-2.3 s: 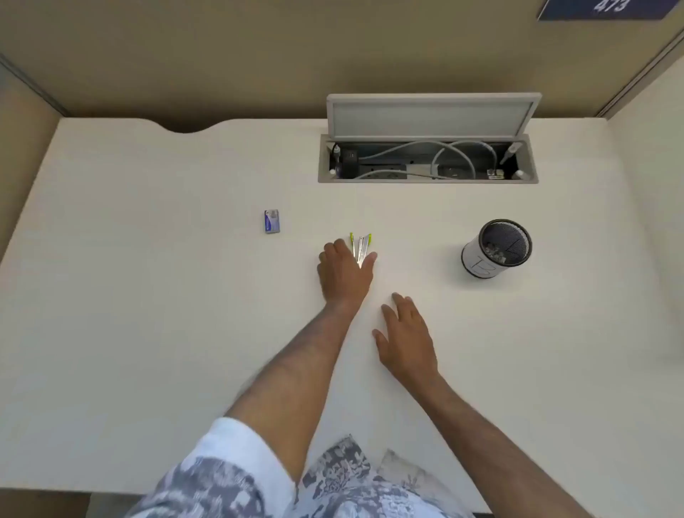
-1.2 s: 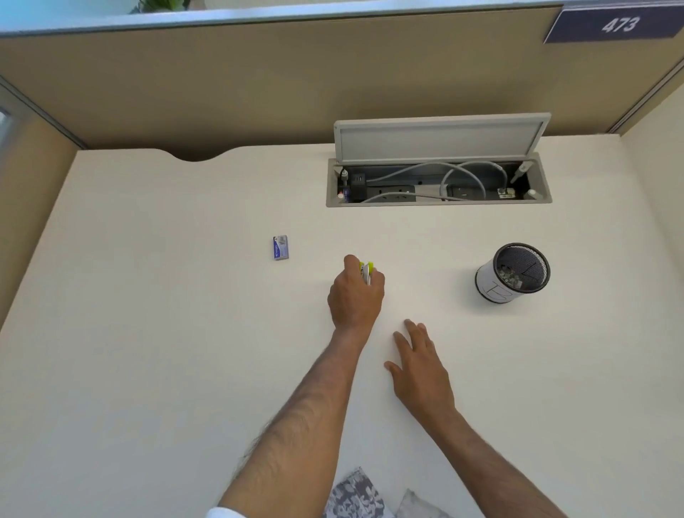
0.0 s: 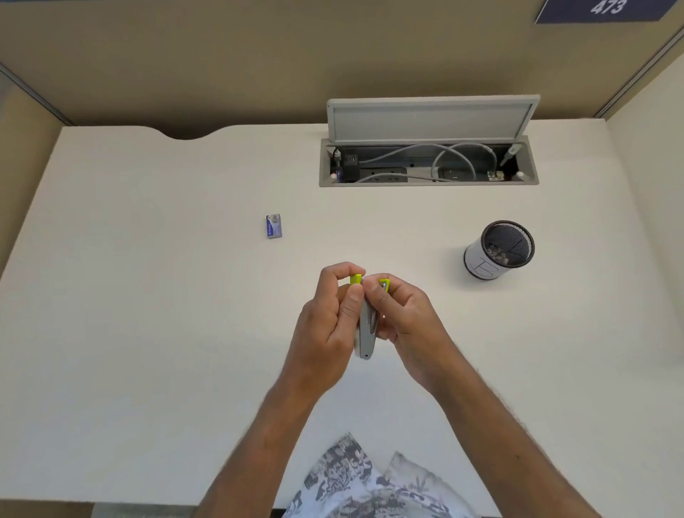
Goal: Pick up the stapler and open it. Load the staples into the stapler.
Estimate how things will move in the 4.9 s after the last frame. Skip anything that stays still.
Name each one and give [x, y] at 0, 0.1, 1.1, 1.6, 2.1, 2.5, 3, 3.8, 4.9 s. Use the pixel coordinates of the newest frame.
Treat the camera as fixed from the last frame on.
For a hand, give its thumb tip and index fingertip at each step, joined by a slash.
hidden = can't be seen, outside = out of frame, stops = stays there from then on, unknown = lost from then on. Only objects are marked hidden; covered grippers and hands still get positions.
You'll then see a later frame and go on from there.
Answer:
grey stapler with lime-green tips: [368, 317] [366, 321] [385, 353] [367, 347] [373, 351] [375, 351] [374, 350] [377, 349] [375, 362]
left hand: [355, 284]/[362, 274] [357, 287]/[363, 276] [356, 333]/[360, 330] [360, 315]/[370, 320] [366, 319]/[375, 318] [367, 318]/[378, 317] [365, 317]/[378, 317] [364, 317]/[378, 319] [368, 328]/[381, 331]
right hand: [364, 280]/[355, 293] [364, 278]/[352, 297] [397, 262]/[377, 257] [392, 291]/[384, 274] [383, 300]/[382, 295] [387, 298]/[385, 291] [383, 309]/[378, 295] [383, 304]/[387, 273] [386, 301]/[380, 295]

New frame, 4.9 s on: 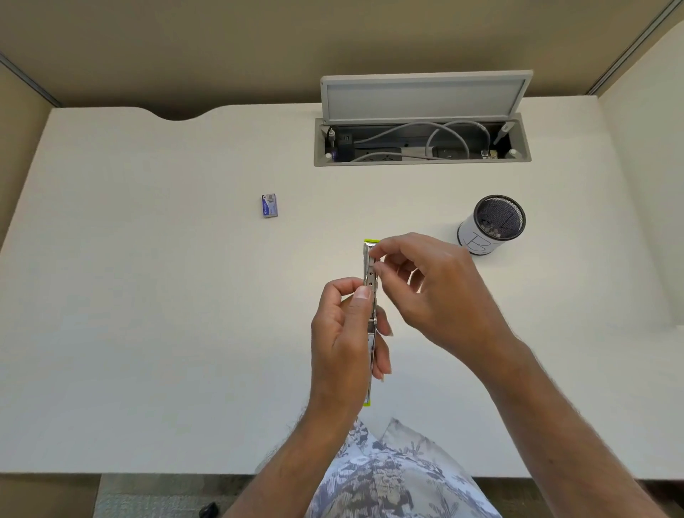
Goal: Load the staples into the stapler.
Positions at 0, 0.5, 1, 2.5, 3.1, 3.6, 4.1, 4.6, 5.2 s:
grey stapler with lime-green tips: [371, 321] [374, 319] [377, 310] [371, 309] [363, 326] [361, 328] [362, 340] stops
left hand: [363, 290]/[376, 293] [366, 293]/[377, 294] [368, 290]/[379, 293] [367, 292]/[378, 292] [350, 303]/[381, 304] [342, 290]/[379, 321] [344, 284]/[393, 312] [345, 288]/[387, 304] [344, 290]/[389, 282]
right hand: [381, 264]/[375, 258] [376, 268]/[378, 260] [382, 268]/[383, 261] [375, 274]/[375, 268] [364, 301]/[364, 296] [361, 296]/[365, 293] [364, 292]/[370, 290] [373, 293]/[368, 281] [371, 306]/[365, 287]

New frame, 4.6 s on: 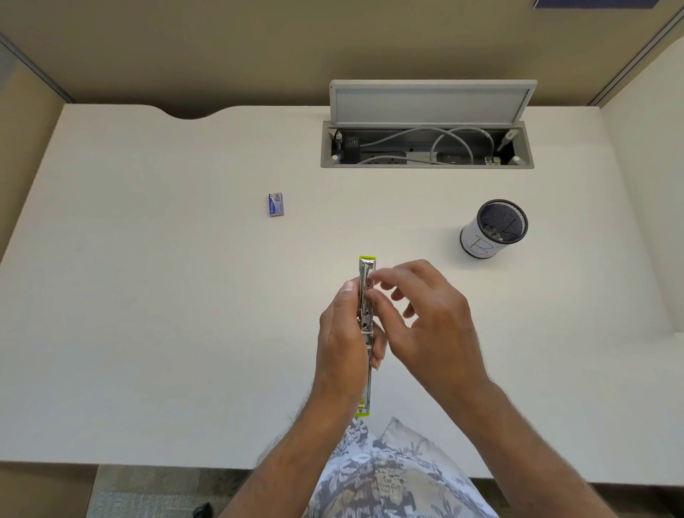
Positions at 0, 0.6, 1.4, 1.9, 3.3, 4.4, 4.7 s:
left hand: [352, 283]/[392, 300] [351, 284]/[395, 278] [352, 284]/[394, 278] [363, 285]/[393, 306] [350, 284]/[393, 290] [356, 291]/[382, 322] [356, 288]/[396, 305]
right hand: [380, 288]/[375, 277] [377, 301]/[371, 282] [381, 307]/[377, 277] [381, 300]/[373, 285] [372, 314]/[364, 298] [373, 293]/[369, 294] [374, 288]/[374, 287]

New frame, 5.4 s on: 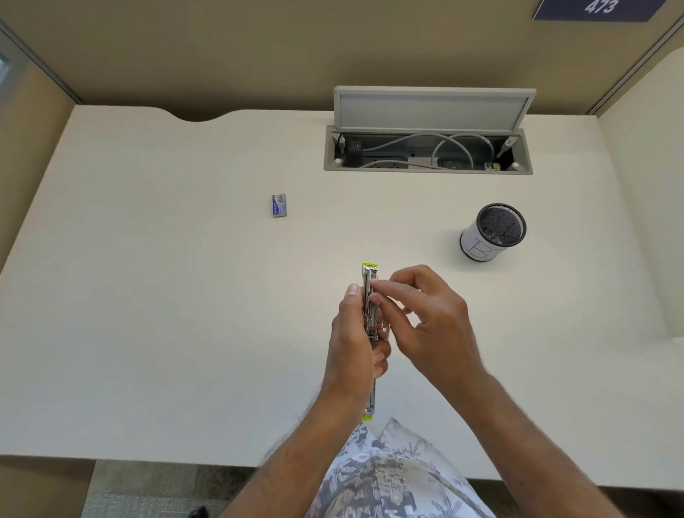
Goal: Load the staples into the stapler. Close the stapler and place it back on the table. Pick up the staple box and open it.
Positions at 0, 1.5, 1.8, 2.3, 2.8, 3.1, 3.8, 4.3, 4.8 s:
grey stapler with lime-green tips: [372, 337] [374, 343] [370, 339] [359, 330] [353, 283] [357, 254] [353, 251] stops
small blue staple box: [279, 205] [279, 205] [279, 205] [279, 205] [279, 205] [279, 205] [279, 205] [281, 201] [312, 298]
left hand: [359, 285]/[391, 314] [362, 292]/[395, 332] [355, 286]/[395, 310] [363, 287]/[378, 289] [368, 275]/[358, 275] [366, 245]/[351, 235] [325, 231]/[306, 229] [287, 211]/[277, 207] [313, 315]/[297, 278]
right hand: [382, 293]/[376, 279] [377, 302]/[383, 306] [382, 293]/[385, 296] [499, 225]/[496, 224] [453, 231]/[454, 230] [370, 301]/[376, 285] [374, 265]/[377, 250] [374, 284]/[378, 264] [324, 306]/[322, 276]

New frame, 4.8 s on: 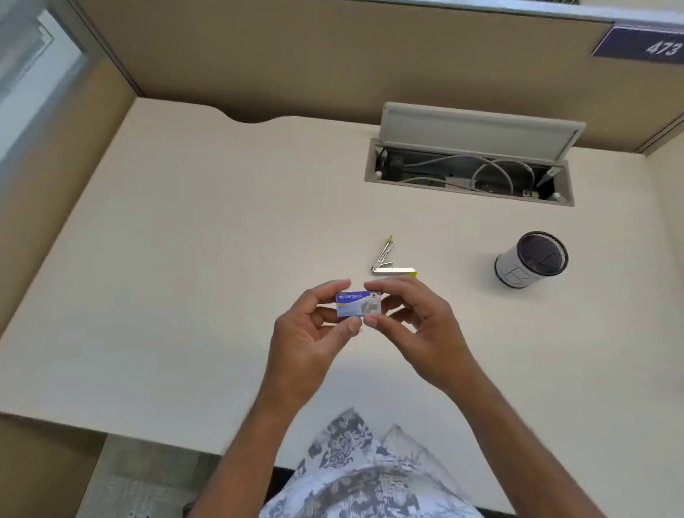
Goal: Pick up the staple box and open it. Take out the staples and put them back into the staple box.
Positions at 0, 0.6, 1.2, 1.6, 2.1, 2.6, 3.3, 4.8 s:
small blue staple box: [358, 304] [362, 330] [356, 324] [355, 320] [356, 318] [359, 316] [366, 310] [370, 307]
strip of metal staples: hidden hidden [383, 324] [381, 325] [393, 335] [413, 316] hidden [424, 310]
left hand: [358, 321]/[345, 283] [345, 341]/[343, 334] [347, 339]/[337, 333] [341, 340]/[337, 330] [340, 336]/[337, 332] [343, 334]/[335, 319] [352, 320]/[346, 295] [375, 319]/[357, 294]
right hand: [370, 314]/[370, 284] [365, 347]/[370, 316] [393, 327]/[397, 320] [394, 326]/[384, 311] [395, 345]/[395, 335] [419, 325]/[426, 326] [415, 314]/[399, 291] [400, 306]/[389, 285]

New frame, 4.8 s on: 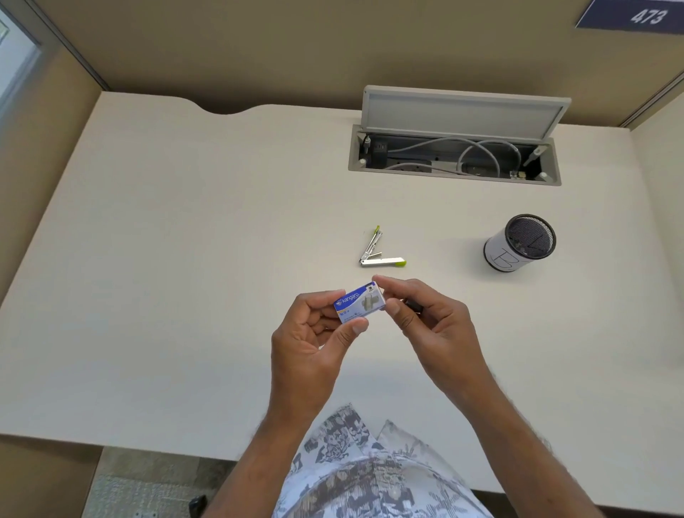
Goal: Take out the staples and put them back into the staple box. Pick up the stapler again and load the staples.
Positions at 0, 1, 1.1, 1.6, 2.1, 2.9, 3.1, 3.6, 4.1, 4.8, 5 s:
grey stapler with lime-green tips: [375, 253] [375, 253] [375, 253] [383, 255] [392, 305] [406, 367] [400, 385] [384, 391] [386, 384] [389, 365] [371, 454]
small blue staple box: [359, 302] [301, 212] stops
strip of metal staples: [413, 305] hidden hidden hidden [424, 284] [420, 307] [418, 315] [398, 349] [391, 356] hidden hidden
left hand: [363, 318]/[343, 293] [313, 221]/[291, 216] [336, 235]/[323, 222] [374, 264]/[376, 262] [397, 328]/[395, 315] [397, 362]/[409, 388] [413, 359]/[398, 367] [389, 371]/[377, 343] [390, 364]/[381, 342] [387, 370]/[377, 341] [390, 370]/[375, 339]
right hand: [388, 303]/[376, 282] [434, 343]/[419, 341] [429, 335]/[415, 332] [437, 325]/[426, 315] [429, 283]/[422, 278] [431, 306]/[423, 301] [427, 316]/[417, 312] [412, 353]/[395, 343] [405, 352]/[383, 344] [401, 361]/[369, 358] [393, 365]/[375, 372]

